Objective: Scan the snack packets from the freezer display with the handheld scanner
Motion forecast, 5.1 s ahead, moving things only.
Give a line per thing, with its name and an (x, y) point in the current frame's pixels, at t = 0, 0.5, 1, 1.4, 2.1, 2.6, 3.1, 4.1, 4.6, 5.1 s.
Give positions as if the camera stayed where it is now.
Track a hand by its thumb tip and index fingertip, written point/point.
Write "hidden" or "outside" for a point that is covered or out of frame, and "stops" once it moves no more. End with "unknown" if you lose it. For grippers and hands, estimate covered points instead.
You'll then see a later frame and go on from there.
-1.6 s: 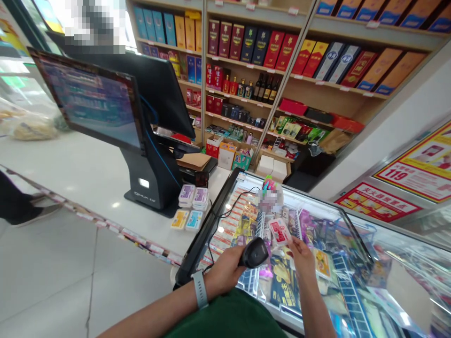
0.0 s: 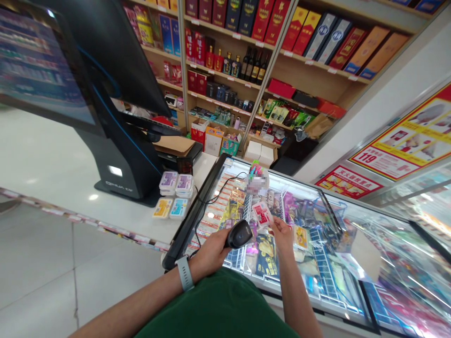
black handheld barcode scanner: (238, 236) (236, 234) (227, 234) (209, 231) (196, 230) (205, 231) (224, 232) (239, 235) stops
clear snack packet with red label: (261, 214) (258, 212) (214, 212) (176, 213) (163, 206) stops
left hand: (230, 248)/(237, 234) (227, 247)/(235, 233) (221, 248)/(227, 229) (203, 247)/(210, 228) (189, 247)/(196, 230) (200, 245)/(206, 231) (219, 244)/(223, 230) (235, 245)/(237, 231) stops

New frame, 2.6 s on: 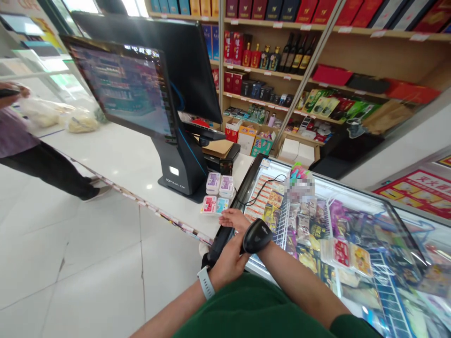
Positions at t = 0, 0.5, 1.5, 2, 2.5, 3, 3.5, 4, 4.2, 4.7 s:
black handheld barcode scanner: (256, 238) (273, 241) (289, 247) stops
clear snack packet with red label: (341, 252) (341, 252) (341, 252) (341, 252) (341, 248) (335, 245) (339, 250) (342, 253) stops
left hand: (252, 250)/(256, 237) (270, 253)/(272, 239) (286, 257)/(286, 241) stops
right hand: (222, 214)/(223, 213) (260, 221)/(259, 219) (331, 250)/(337, 244) (338, 256)/(351, 255) (338, 249)/(348, 249) (335, 243)/(346, 242) (348, 246)/(359, 241) (352, 255)/(363, 245) (353, 259)/(363, 247) (367, 260)/(369, 251)

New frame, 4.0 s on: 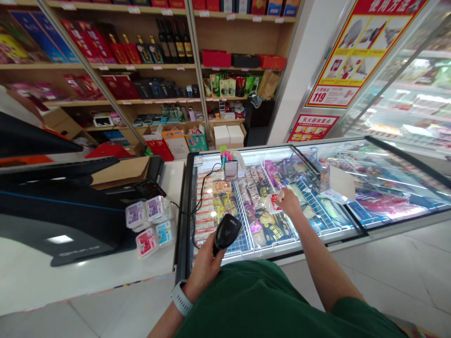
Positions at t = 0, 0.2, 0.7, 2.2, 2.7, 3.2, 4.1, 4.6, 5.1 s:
clear snack packet with red label: (275, 202) (276, 201) (276, 202) (262, 197) (254, 197) (251, 197) (245, 195) stops
right hand: (279, 200)/(282, 188) (280, 202)/(282, 189) (285, 198)/(285, 190) (272, 200)/(270, 197) (263, 203)/(264, 202) (260, 202)/(260, 202) (252, 204)/(254, 202) stops

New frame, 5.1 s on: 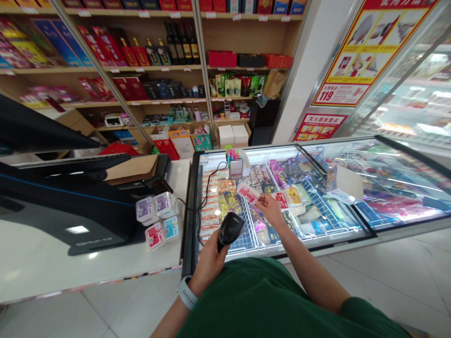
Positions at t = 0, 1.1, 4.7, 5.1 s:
clear snack packet with red label: (248, 193) (248, 193) (172, 228) (172, 228)
right hand: (255, 202)/(258, 200) (255, 202)/(257, 200) (245, 214)/(244, 217) (266, 208)/(264, 208)

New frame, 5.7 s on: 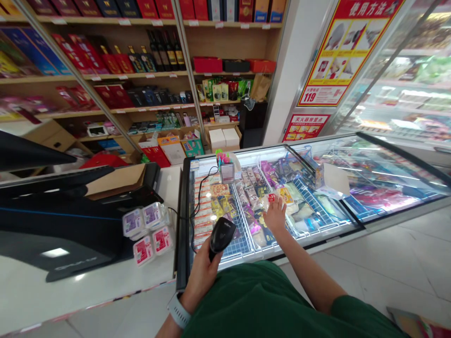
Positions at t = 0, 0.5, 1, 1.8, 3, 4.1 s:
clear snack packet with red label: (272, 201) (271, 201) (271, 202) (261, 202) (243, 195) (234, 214)
right hand: (264, 212)/(271, 200) (267, 213)/(270, 203) (267, 210)/(274, 202) (262, 209)/(264, 199) (249, 203)/(250, 199) (242, 210)/(239, 206)

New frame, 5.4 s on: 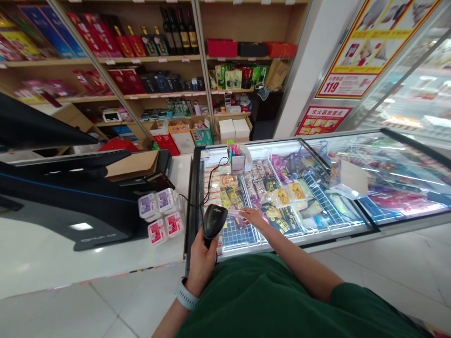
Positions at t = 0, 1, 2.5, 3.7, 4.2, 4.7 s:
black handheld barcode scanner: (214, 223) (224, 224) (236, 221) (239, 216) stops
clear snack packet with red label: (240, 219) (252, 197) (255, 192) stops
left hand: (218, 234)/(214, 225) (226, 236)/(223, 225) (229, 234)/(232, 217) (229, 228)/(235, 213) stops
right hand: (239, 212)/(240, 213) (257, 194)/(257, 191) (254, 182)/(255, 184) stops

